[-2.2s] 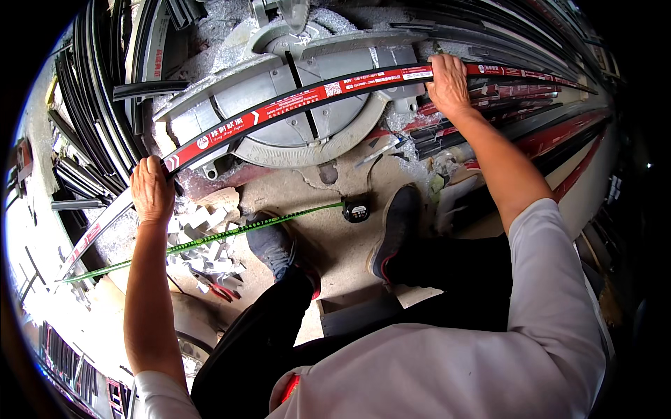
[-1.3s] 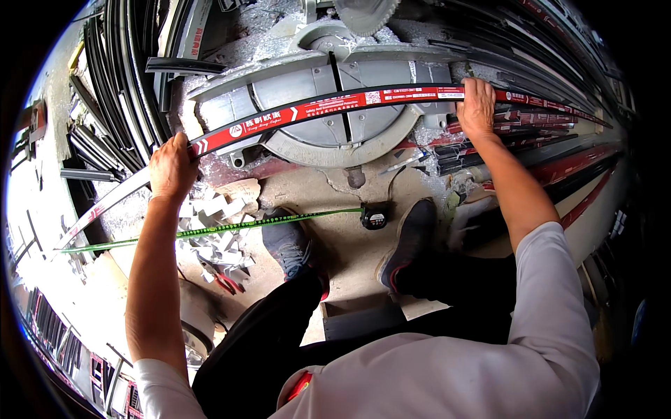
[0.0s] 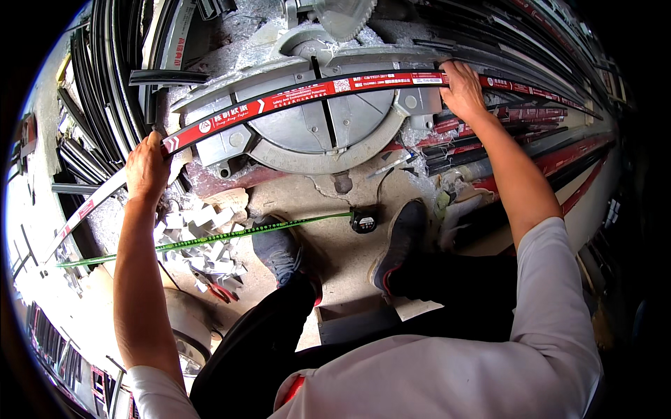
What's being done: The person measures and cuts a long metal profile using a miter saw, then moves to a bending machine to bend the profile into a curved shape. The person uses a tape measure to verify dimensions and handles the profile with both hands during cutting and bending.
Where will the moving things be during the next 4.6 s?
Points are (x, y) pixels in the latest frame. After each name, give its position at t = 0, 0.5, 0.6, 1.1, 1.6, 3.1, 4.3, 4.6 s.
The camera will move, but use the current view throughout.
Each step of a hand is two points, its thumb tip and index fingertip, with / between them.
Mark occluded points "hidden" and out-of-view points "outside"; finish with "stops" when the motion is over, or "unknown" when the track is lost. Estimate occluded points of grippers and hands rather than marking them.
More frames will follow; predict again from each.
left hand: (165, 151)/(157, 148) (162, 148)/(156, 146) (161, 148)/(155, 145) (156, 161)/(137, 141) (143, 158)/(133, 148) (184, 128)/(182, 129) (183, 125)/(180, 127) (185, 121)/(181, 125)
right hand: (445, 86)/(443, 67) (450, 85)/(450, 65) (449, 85)/(449, 65) (452, 82)/(451, 62) (455, 83)/(451, 62) (446, 80)/(448, 62) (446, 79)/(450, 58) (449, 78)/(458, 57)

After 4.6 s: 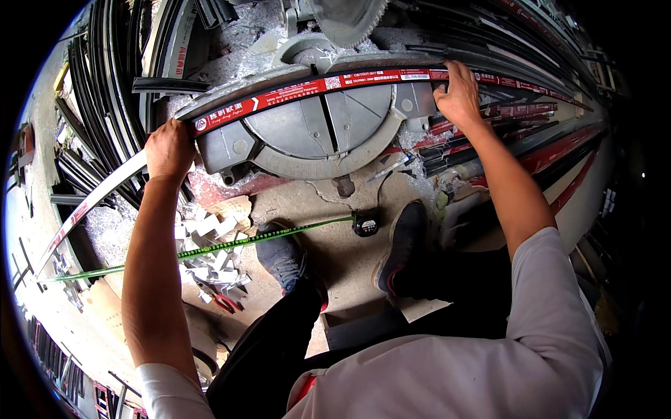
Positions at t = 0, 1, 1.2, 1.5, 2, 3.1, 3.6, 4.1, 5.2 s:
long metal profile with red film: (332, 83) (331, 84) (315, 88) stops
miter saw head with teal handle: (348, 18) (409, 33) (433, 42) (420, 90) (414, 100) (414, 100) (413, 97) hidden (410, 99)

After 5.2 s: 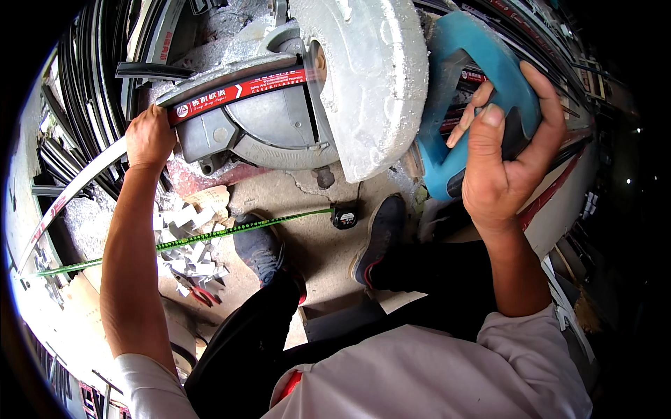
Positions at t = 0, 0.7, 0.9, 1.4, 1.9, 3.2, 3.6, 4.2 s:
long metal profile with red film: (296, 76) (452, 70) (451, 72) (446, 66) stops
shorter metal profile with red film: hidden hidden hidden hidden hidden hidden (170, 143) (151, 206)
miter saw head with teal handle: (396, 89) (355, 55) (347, 53) (344, 52) (338, 58) (371, 52) outside outside
left hand: (160, 121)/(160, 118) (160, 125)/(154, 126) (161, 125)/(155, 124) (155, 123)/(153, 123) (156, 121)/(154, 123) (160, 129)/(158, 119) (157, 150)/(156, 142) (159, 204)/(160, 196)
right hand: (484, 107)/(519, 69) (461, 109)/(504, 65) (453, 117)/(500, 75) (436, 123)/(492, 83) (425, 135)/(473, 99) (493, 50)/(520, 15) unknown

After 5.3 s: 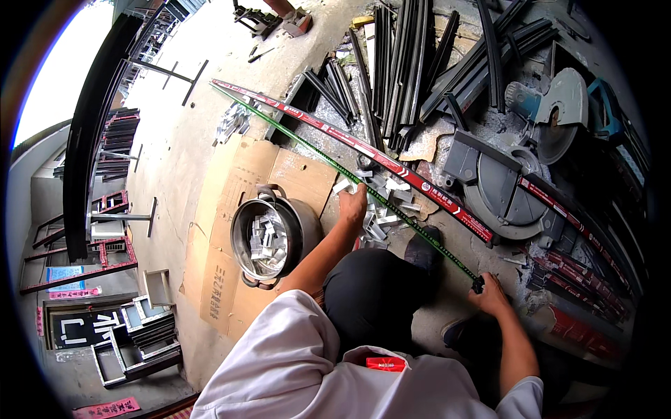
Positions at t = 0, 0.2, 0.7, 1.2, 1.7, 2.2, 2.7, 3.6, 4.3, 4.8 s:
tape measure with green blade: (479, 285) (488, 287) (513, 306) (523, 328) (522, 385) outside outside (463, 382) (405, 376) (301, 384)
left hand: (369, 184)/(361, 189) (368, 178)/(376, 189) (339, 164)/(352, 162) (322, 144)/(339, 138) (343, 117)/(360, 117) (394, 89)/(432, 87) unknown
right hand: (473, 292)/(484, 278) (483, 295)/(492, 283) (504, 311)/(515, 302) (513, 330)/(522, 315) (517, 374)/(525, 361) (502, 395)/(508, 389) (470, 401)/(465, 396) (456, 404)/(452, 397) (464, 326)/(459, 315) unknown

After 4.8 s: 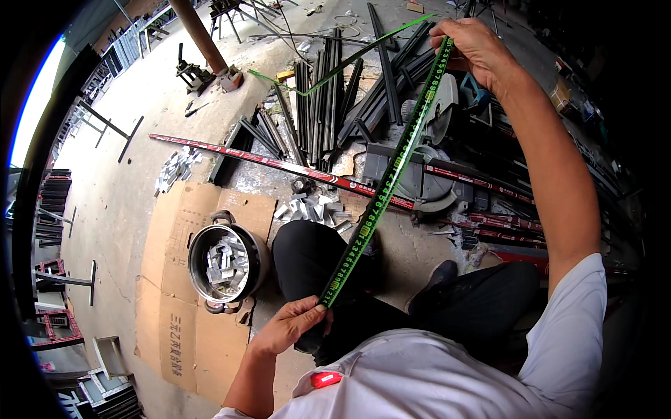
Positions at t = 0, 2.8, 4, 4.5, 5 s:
tape measure with green blade: (311, 335) (250, 199) (405, 173) (367, 186) (351, 186)
left hand: (324, 310)/(331, 321) (256, 192)/(247, 208) (218, 187)/(213, 192) (239, 188)/(230, 196) (269, 190)/(257, 200)

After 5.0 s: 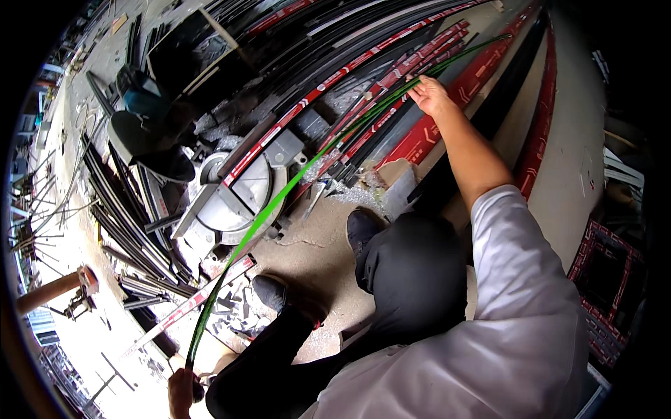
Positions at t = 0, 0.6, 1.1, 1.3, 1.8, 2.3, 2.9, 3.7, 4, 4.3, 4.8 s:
tape measure with green blade: (194, 388) (196, 336) (216, 301) (218, 295) (216, 300) (197, 318) (231, 257) (221, 225) (219, 220) (219, 214) (219, 210)
left hand: (186, 375)/(193, 385) (200, 334)/(200, 338) (201, 330)/(203, 338) (202, 326)/(204, 333) (198, 332)/(200, 339) (200, 318)/(202, 327) (240, 245)/(238, 251) (234, 226)/(226, 222) (230, 218)/(222, 215) (224, 213)/(218, 210) (224, 210)/(223, 211)
right hand: (414, 75)/(410, 74) (389, 93)/(395, 92) (381, 90)/(385, 90) (389, 95)/(392, 95) (387, 106)/(394, 103) (366, 93)/(366, 94) (353, 105)/(353, 106) (353, 91)/(353, 91) (346, 88)/(347, 88) (339, 87)/(341, 89) (331, 83)/(329, 90)

